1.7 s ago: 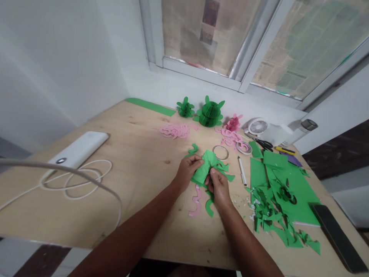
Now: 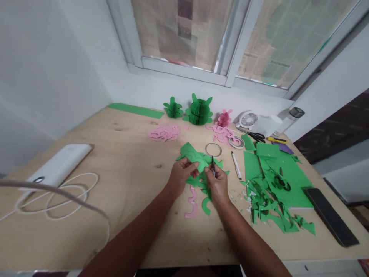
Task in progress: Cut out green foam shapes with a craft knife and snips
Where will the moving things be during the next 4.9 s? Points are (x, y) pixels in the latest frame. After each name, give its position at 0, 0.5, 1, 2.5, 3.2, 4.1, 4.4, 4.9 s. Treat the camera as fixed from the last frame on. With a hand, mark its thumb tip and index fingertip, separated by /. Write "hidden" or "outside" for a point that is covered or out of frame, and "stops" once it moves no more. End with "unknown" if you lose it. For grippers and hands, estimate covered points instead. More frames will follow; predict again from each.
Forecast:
green foam strip: (194, 157) (188, 157) (187, 158) stops
small dark snips: (213, 168) (207, 174) (203, 176) stops
right hand: (205, 168)/(206, 173) (210, 165)/(201, 171) (204, 167)/(197, 174) stops

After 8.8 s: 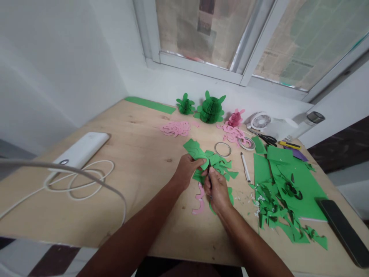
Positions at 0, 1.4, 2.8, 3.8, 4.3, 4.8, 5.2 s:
green foam strip: (197, 153) (202, 152) (203, 153) (204, 154) stops

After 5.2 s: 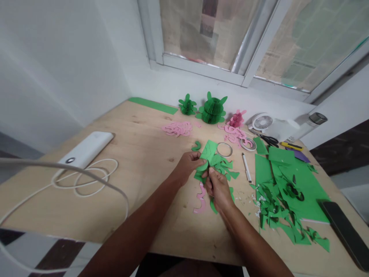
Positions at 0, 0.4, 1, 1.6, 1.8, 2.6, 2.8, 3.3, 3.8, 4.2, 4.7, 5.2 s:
green foam strip: (207, 155) (207, 156) (207, 156) (207, 157) (207, 158) (208, 159) (208, 158) (205, 154) (210, 158) (215, 160) (211, 163) (214, 169)
small dark snips: (209, 175) (209, 176) (209, 176) (209, 177) (209, 177) (208, 177) (208, 177) (214, 170) (223, 167) stops
left hand: (207, 162)/(204, 164) (207, 162)/(205, 164) (206, 160)/(202, 163) (205, 160)/(201, 164) (205, 161)/(201, 164) (204, 162)/(201, 164) (204, 162)/(201, 164) (205, 157)/(200, 159) (211, 162)/(206, 165) (213, 165)/(210, 166) (210, 162)/(204, 164) (214, 169)/(208, 170)
right hand: (210, 167)/(205, 178) (210, 167)/(204, 178) (210, 167)/(205, 178) (209, 167)/(204, 179) (209, 168)/(204, 179) (209, 168)/(205, 180) (209, 169)/(205, 180) (214, 166)/(209, 173) (214, 167)/(215, 164) (216, 166)/(215, 168) stops

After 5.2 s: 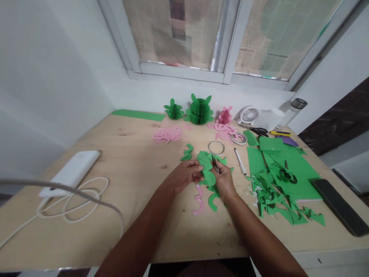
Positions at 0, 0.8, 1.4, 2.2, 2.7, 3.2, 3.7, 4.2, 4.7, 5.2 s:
green foam strip: (206, 168) (200, 158) stops
small dark snips: (215, 165) (210, 177) (209, 181) (209, 177) stops
left hand: (205, 168)/(201, 170) (198, 158)/(194, 160) (203, 161)/(198, 163) (204, 164)/(201, 167) (204, 163)/(200, 166) stops
right hand: (206, 168)/(206, 166) (207, 166)/(208, 179) (209, 167)/(201, 176) (207, 169)/(205, 177) (207, 169)/(203, 176) (206, 168)/(204, 177) (206, 168)/(205, 178) (206, 168)/(205, 178) (205, 168)/(208, 180) (205, 169)/(208, 181)

